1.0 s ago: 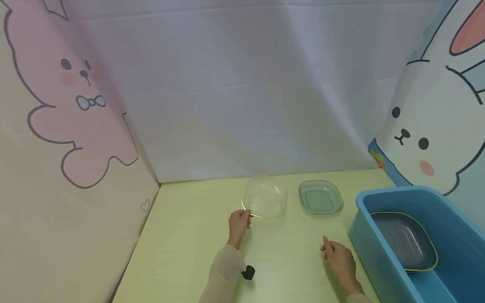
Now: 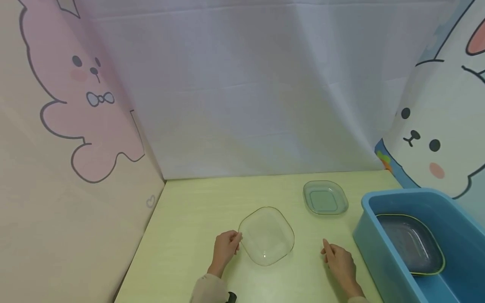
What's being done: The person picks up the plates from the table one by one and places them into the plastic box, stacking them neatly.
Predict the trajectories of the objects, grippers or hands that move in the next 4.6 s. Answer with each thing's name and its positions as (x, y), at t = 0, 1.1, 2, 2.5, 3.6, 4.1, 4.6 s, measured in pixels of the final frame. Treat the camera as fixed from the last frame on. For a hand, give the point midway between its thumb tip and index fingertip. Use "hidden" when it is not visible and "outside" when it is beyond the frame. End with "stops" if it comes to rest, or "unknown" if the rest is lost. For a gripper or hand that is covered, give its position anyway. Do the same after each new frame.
clear square plate with gold rim: (266, 236) (274, 239) (273, 238) (278, 224) (287, 174) (290, 144) (312, 127)
left hand: (242, 237) (248, 238) (248, 238) (241, 237) (240, 245) (239, 246) (236, 245)
right hand: (322, 247) (303, 248) (299, 246) (304, 236) (312, 191) (320, 161) (345, 147)

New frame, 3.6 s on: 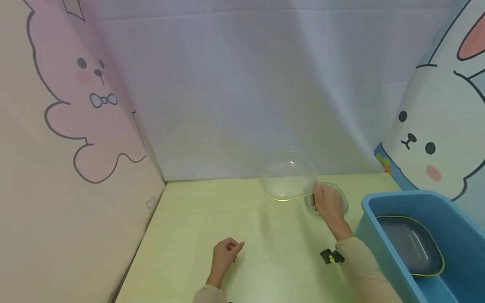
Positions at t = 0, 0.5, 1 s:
clear square plate with gold rim: (289, 176) (292, 146) (314, 130)
right hand: (313, 192) (321, 164) (346, 149)

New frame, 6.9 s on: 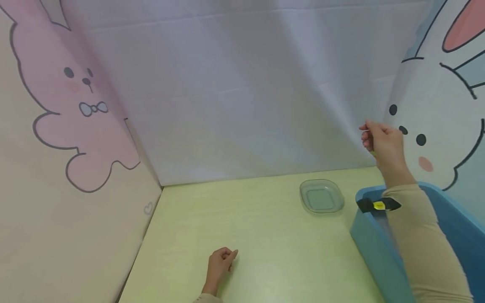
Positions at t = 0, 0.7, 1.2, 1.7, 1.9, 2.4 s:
left hand: (236, 254) (246, 249) (254, 248) (266, 247) (277, 242) unknown
right hand: (360, 127) (323, 181) (326, 218) (333, 235) (334, 236) unknown

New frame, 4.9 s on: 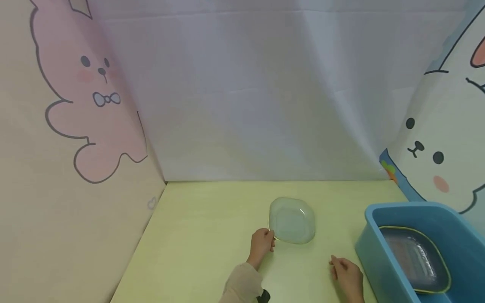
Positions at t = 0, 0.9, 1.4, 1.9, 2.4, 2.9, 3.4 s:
green translucent square plate: (292, 221) (265, 221) (263, 213) (266, 221) (266, 223) (268, 224) hidden
left hand: (273, 237) (246, 242) (244, 237) (247, 244) (247, 248) (250, 247) unknown
right hand: (331, 261) (321, 255) (305, 235) (291, 238) (289, 243) (292, 244) unknown

